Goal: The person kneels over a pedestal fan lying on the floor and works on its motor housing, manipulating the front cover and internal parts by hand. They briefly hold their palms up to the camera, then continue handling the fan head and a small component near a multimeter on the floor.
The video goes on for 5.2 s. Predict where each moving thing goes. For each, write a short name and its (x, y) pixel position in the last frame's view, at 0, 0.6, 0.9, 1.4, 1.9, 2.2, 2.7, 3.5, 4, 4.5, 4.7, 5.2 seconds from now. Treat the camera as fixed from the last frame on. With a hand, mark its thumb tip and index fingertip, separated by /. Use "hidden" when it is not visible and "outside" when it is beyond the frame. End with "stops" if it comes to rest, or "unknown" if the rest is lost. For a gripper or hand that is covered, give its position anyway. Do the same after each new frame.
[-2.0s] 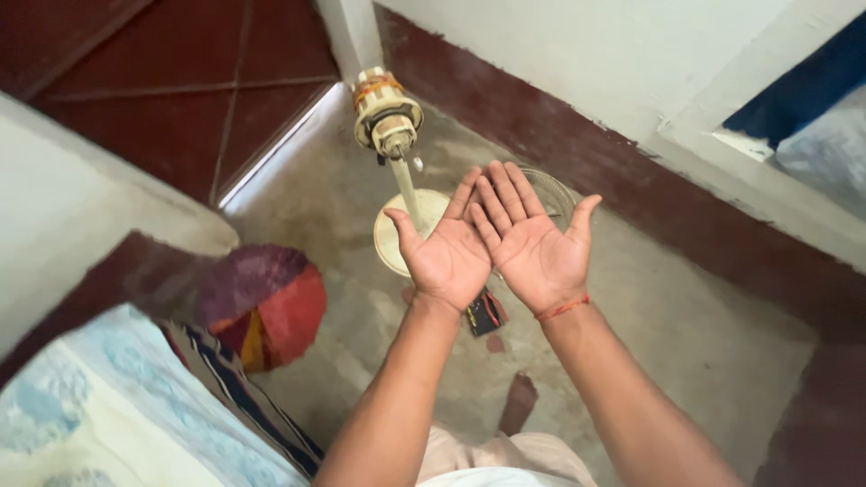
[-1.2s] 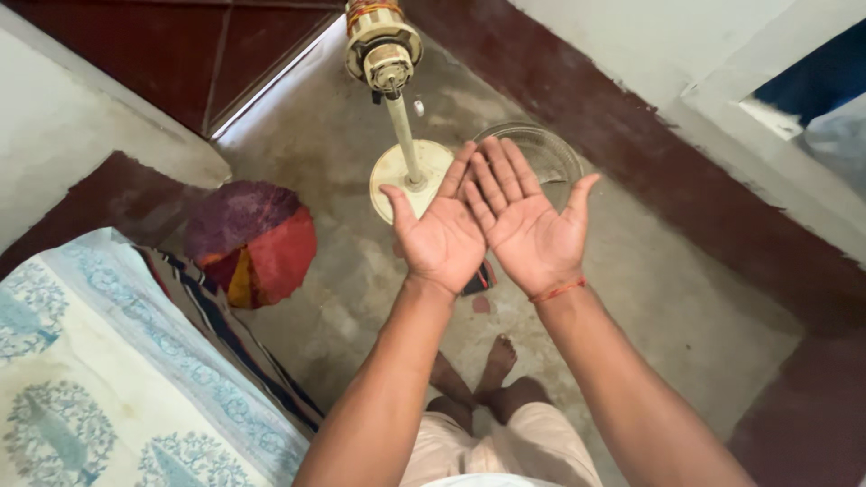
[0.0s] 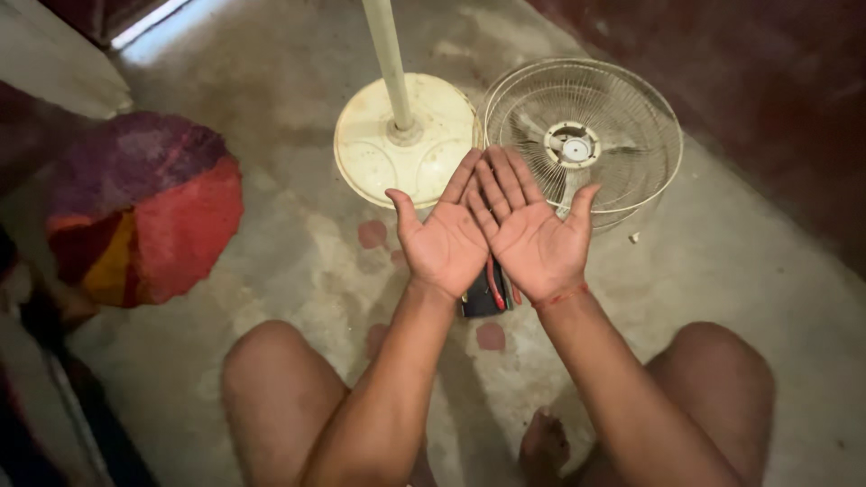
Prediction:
small metal screw: hidden hidden hidden hidden hidden hidden hidden (487, 213) (538, 96) hidden hidden hidden
left hand: (381, 181)/(478, 148) (392, 206)/(471, 180) (389, 209)/(463, 188) (394, 226)/(456, 210) (389, 250)/(448, 240) (402, 252)/(458, 245) (397, 256)/(453, 247) (378, 204)/(461, 174) (305, 94)/(484, 26) unknown
right hand: (604, 178)/(505, 146) (574, 201)/(492, 180) (564, 199)/(485, 187) (530, 206)/(477, 208) (480, 262)/(473, 250) (477, 278)/(470, 263) (472, 279)/(472, 274) (539, 194)/(472, 189) (707, 49)/(507, 34) unknown

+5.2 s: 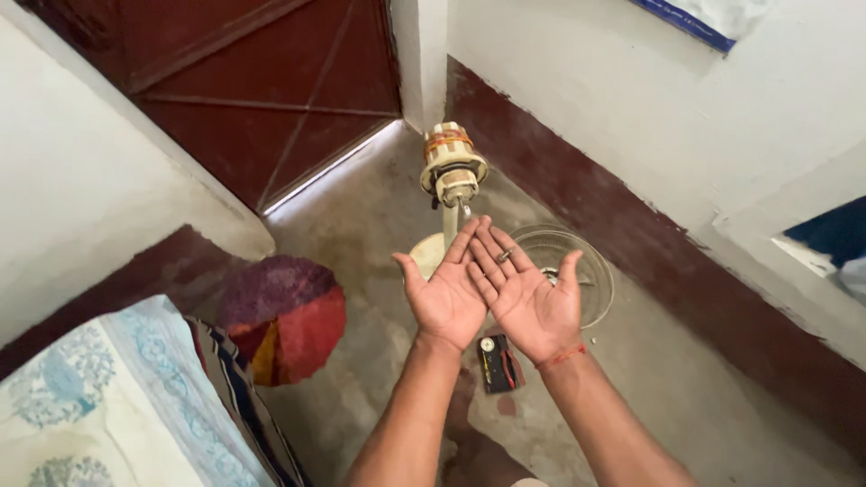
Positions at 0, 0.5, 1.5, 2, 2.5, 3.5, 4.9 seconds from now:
small metal screw: (503, 256) (493, 200) (488, 206) (486, 209) (489, 207) (484, 210) (482, 208)
left hand: (387, 248)/(477, 217) (390, 180)/(474, 165) (483, 201)/(492, 215) (479, 207)/(482, 210) (481, 203)/(491, 206) (480, 208)/(484, 207) (478, 207)/(482, 205)
right hand: (584, 243)/(489, 226) (564, 192)/(482, 172) (487, 189)/(487, 181) (490, 209)/(487, 209) (496, 210)/(495, 205) (493, 206)/(491, 205) (491, 203)/(485, 207)

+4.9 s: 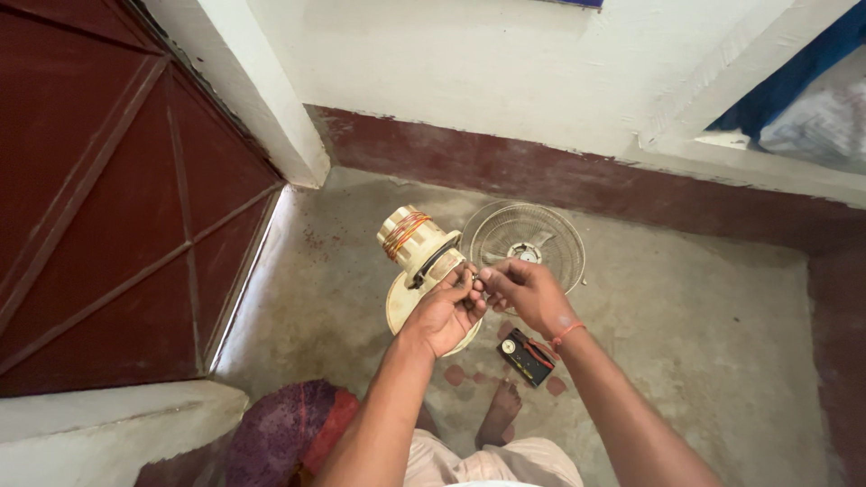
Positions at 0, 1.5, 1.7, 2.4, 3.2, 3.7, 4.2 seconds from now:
small metal screw: (476, 276) (473, 273) (470, 274) (469, 276) (468, 276) (464, 274) (461, 267)
right hand: (488, 272)/(480, 275) (480, 265)/(482, 277) (481, 271)/(479, 271) (482, 270)/(476, 270) (484, 273)/(478, 272) (468, 275)/(470, 280) (466, 269)/(463, 276)

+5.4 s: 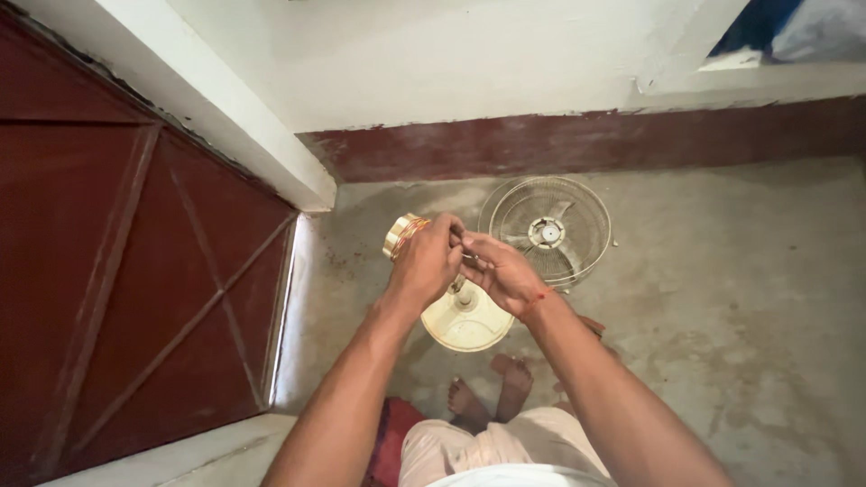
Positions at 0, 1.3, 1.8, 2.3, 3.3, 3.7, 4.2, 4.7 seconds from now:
cream pedestal fan with bare motor head: (415, 243) (442, 268) stops
left hand: (457, 248)/(455, 232) (443, 233)/(442, 232) stops
right hand: (470, 241)/(460, 237) (475, 237)/(475, 233) (454, 265)/(464, 247) (451, 267)/(463, 249) (441, 292)/(473, 276) (441, 291)/(480, 271) (440, 289)/(468, 278) (438, 291)/(465, 282)

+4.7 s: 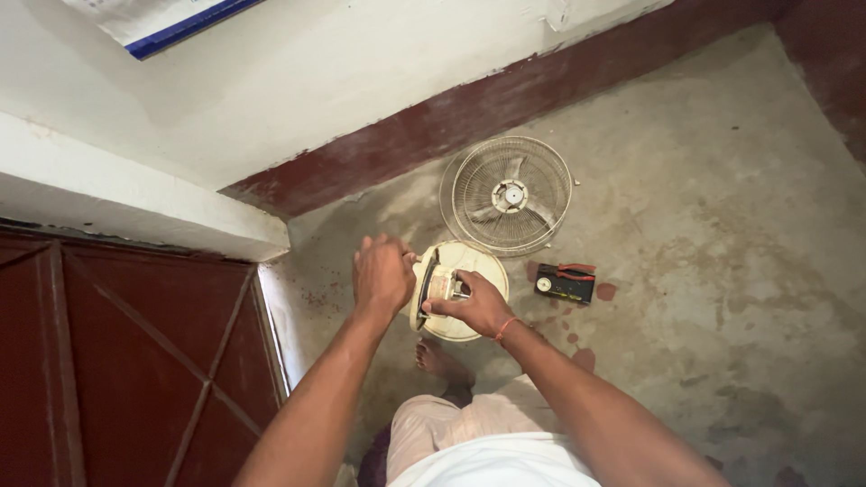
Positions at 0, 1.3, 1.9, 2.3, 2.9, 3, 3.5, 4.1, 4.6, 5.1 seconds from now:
right hand: (426, 311)/(449, 287) (436, 308)/(448, 275) (432, 310)/(460, 270) (420, 314)/(446, 280) (431, 309)/(454, 271) (432, 309)/(454, 272) (428, 311)/(455, 269) (426, 307)/(448, 274) (426, 307)/(443, 276) (428, 308)/(439, 281)

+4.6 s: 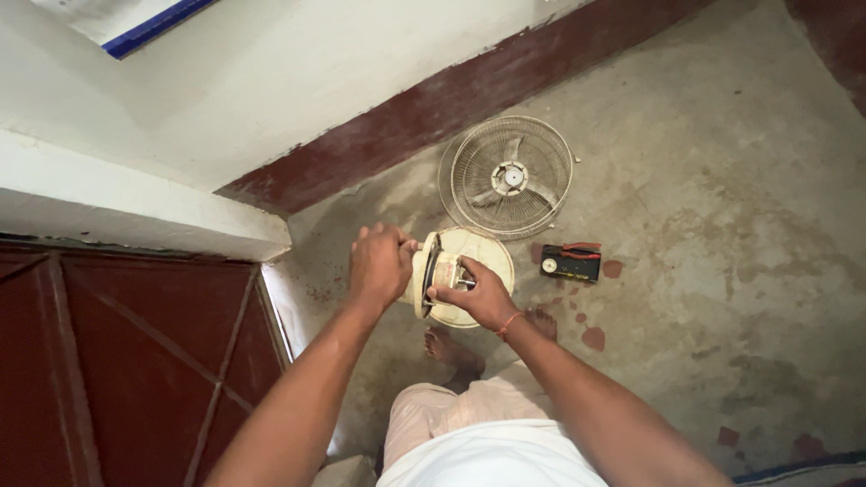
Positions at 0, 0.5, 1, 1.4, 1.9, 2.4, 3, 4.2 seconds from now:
cream pedestal fan with bare motor head: (425, 275) (427, 274) (428, 276) (425, 277) (424, 269) (418, 265) (414, 261) (410, 261)
left hand: (412, 244)/(407, 245) (415, 241)/(410, 241) (423, 239)/(414, 248) (429, 235)/(418, 244) (440, 257)/(423, 246) (444, 250)/(430, 241) (438, 260)/(427, 237) (436, 261)/(425, 236)
right hand: (432, 294)/(447, 262) (434, 295)/(443, 267) (434, 295)/(453, 259) (435, 295)/(448, 262) (438, 296)/(450, 264) (484, 226)/(468, 223) (477, 236)/(464, 225) (471, 233)/(459, 228)

